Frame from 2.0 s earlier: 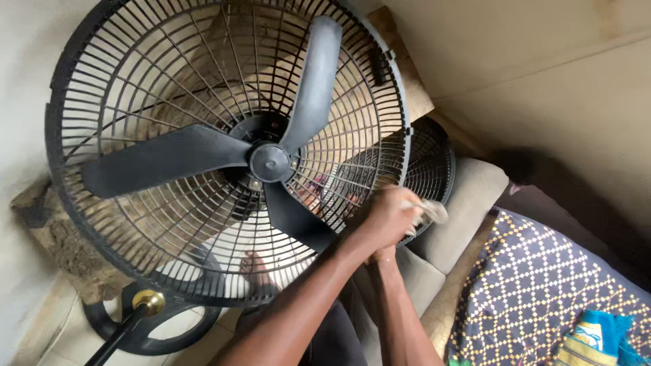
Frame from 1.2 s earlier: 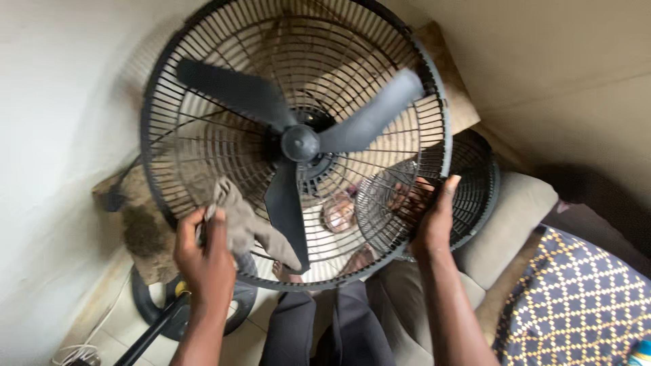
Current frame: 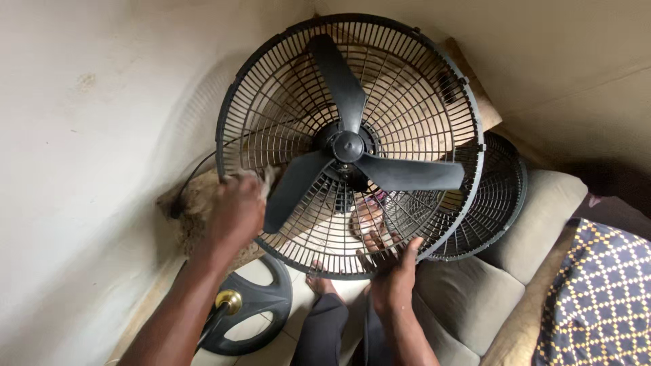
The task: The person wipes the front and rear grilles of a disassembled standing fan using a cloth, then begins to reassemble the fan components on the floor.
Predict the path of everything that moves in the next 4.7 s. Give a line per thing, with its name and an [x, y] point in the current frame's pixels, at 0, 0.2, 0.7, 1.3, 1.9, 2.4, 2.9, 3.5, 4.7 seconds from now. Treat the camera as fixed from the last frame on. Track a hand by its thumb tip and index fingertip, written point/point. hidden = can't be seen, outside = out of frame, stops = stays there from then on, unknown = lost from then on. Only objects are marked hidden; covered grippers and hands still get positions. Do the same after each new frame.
black fan head with rear grille and blades: [348, 146] [342, 147] [342, 148] [332, 139] [330, 136] [346, 137] [348, 139] [345, 145] [346, 172]
grey cleaning cloth: [260, 183] [294, 234] [308, 219] [325, 199] [356, 266] [294, 230] [275, 212] [341, 221] [369, 271]
left hand: [259, 196]/[260, 180] [287, 249]/[296, 242] [330, 253]/[336, 246] [334, 217]/[325, 185] [352, 264]/[350, 249] [285, 241]/[286, 225] [262, 212]/[262, 197] [331, 230]/[336, 218] [364, 258]/[367, 246]
right hand: [422, 240]/[386, 227] [440, 233]/[403, 224] [444, 228]/[416, 216] [429, 240]/[400, 219] [470, 217]/[423, 202] [439, 212]/[436, 210] [404, 244]/[407, 229] [448, 243]/[398, 225] [447, 257]/[407, 235]

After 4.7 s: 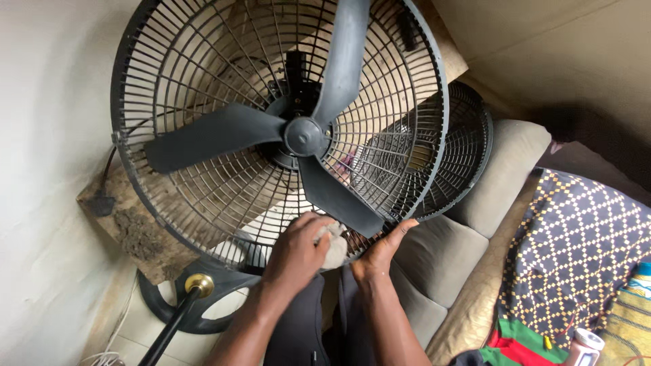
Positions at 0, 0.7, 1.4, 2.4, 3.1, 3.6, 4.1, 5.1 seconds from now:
black fan head with rear grille and blades: [302, 136] [292, 136] [287, 141] [291, 131] [287, 132] [284, 114] [281, 127] [274, 122]
grey cleaning cloth: [334, 247] [348, 245] [345, 234] [352, 243] [329, 261] [346, 236] [362, 243] [369, 240]
left hand: [327, 234]/[330, 221] [341, 236]/[343, 234] [338, 237]/[339, 240] [343, 260]/[344, 257] [322, 257]/[322, 256] [339, 261]/[342, 253] [356, 253]/[358, 254] [362, 243]/[355, 242]
right hand: [415, 223]/[375, 200] [412, 215]/[366, 194] [418, 217]/[369, 207] [419, 211]/[365, 199] [428, 204]/[374, 195] [408, 215]/[353, 200] [420, 206]/[365, 196] [427, 195]/[365, 184]

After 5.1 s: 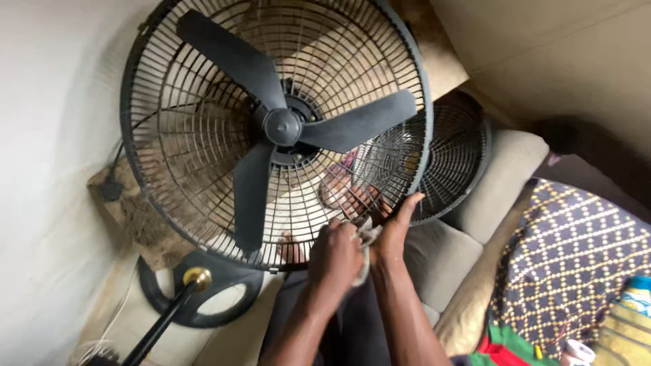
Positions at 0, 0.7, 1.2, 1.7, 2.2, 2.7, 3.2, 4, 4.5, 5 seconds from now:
black fan head with rear grille and blades: [282, 127] [287, 127] [279, 143] [275, 142] [269, 147] [284, 141] [290, 136] [303, 133] [310, 119] [310, 121]
grey cleaning cloth: [365, 244] [364, 215] [372, 233] [375, 208] [378, 216] [392, 201] [392, 220] [389, 224] [404, 197] [397, 235]
left hand: [358, 247]/[352, 245] [356, 224]/[357, 214] [363, 222]/[358, 210] [369, 205]/[362, 194] [376, 209]/[363, 195] [384, 194]/[370, 191] [393, 219]/[391, 213] [387, 217]/[380, 210] [402, 195]/[387, 200] [401, 223]/[398, 220]
right hand: [422, 203]/[364, 190] [413, 208]/[366, 195] [418, 179]/[366, 177] [428, 157]/[373, 163] [428, 149]/[378, 163] [437, 163]/[389, 171] [427, 182]/[388, 188] [436, 188]/[400, 180] [444, 192]/[399, 186] [436, 196]/[389, 197]

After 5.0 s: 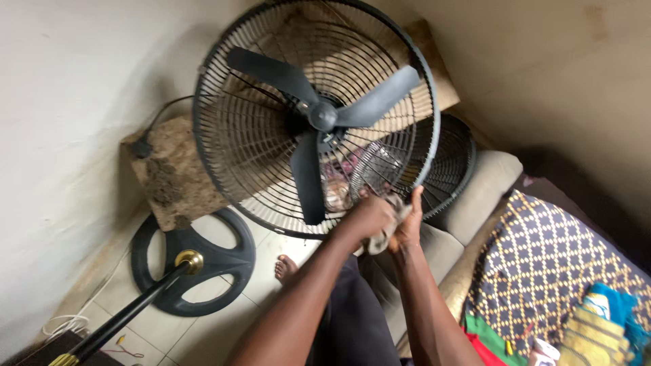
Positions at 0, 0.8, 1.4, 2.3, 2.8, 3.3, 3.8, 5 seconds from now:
black fan head with rear grille and blades: [321, 116] [315, 118] [307, 129] [304, 128] [303, 123] [311, 126] [302, 126] [299, 131]
grey cleaning cloth: [390, 222] [378, 193] [301, 210] [368, 232] [325, 207] [358, 211] [363, 228] [357, 215]
left hand: [394, 210]/[392, 209] [372, 185]/[370, 179] [311, 213]/[296, 201] [361, 218]/[359, 213] [322, 218]/[316, 209] [353, 227]/[362, 219] [362, 244]/[359, 247] [355, 232]/[355, 229]
right hand: [425, 188]/[384, 188] [426, 193]/[380, 185] [423, 183]/[377, 179] [416, 192]/[387, 183] [419, 198]/[373, 195] [416, 197]/[371, 190] [418, 192]/[369, 188] [411, 201]/[366, 199]

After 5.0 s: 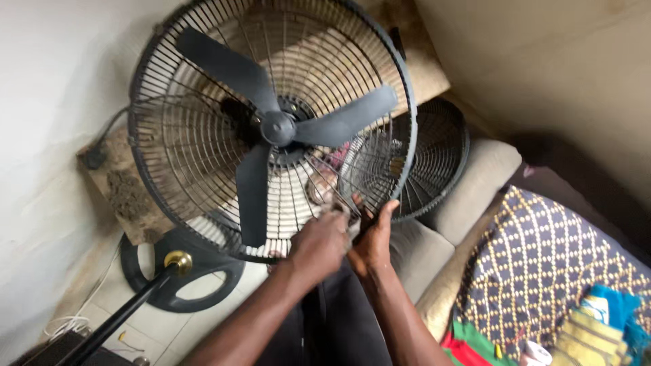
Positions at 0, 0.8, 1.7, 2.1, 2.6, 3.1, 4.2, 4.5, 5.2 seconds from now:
grey cleaning cloth: [342, 220] [350, 219] [345, 223] [352, 234] [337, 222] [334, 217] [342, 225] stops
left hand: [339, 239]/[339, 234] [344, 234]/[343, 236] [334, 239]/[346, 236] [339, 260]/[345, 267] [335, 239]/[336, 237] [333, 236]/[331, 240] [338, 255]/[342, 247] [336, 258]/[348, 243] [343, 239]/[334, 220]
right hand: [399, 207]/[352, 202] [398, 204]/[354, 199] [395, 211]/[345, 201] [396, 207]/[344, 194] [396, 208]/[346, 199] [392, 209]/[339, 199] [390, 212]/[341, 201] [392, 210]/[344, 201] [398, 213]/[345, 198]

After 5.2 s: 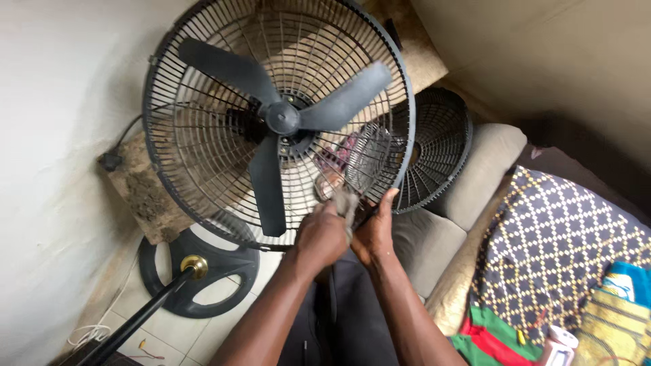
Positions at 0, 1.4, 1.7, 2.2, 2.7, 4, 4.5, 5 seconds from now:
grey cleaning cloth: [345, 208] [348, 212] [349, 209] [331, 205] [341, 214] [339, 207] [341, 230] [344, 211]
left hand: [345, 223]/[336, 207] [345, 237]/[337, 231] [352, 227]/[348, 215] [317, 226]/[315, 213] [338, 237]/[338, 235] [329, 234]/[331, 235] [340, 244]/[342, 243] [333, 242]/[335, 235]
right hand: [396, 192]/[345, 184] [397, 195]/[350, 189] [392, 193]/[347, 188] [394, 192]/[350, 189] [387, 202]/[338, 193] [385, 199]/[341, 193] [391, 192]/[343, 190] [385, 203]/[338, 191]

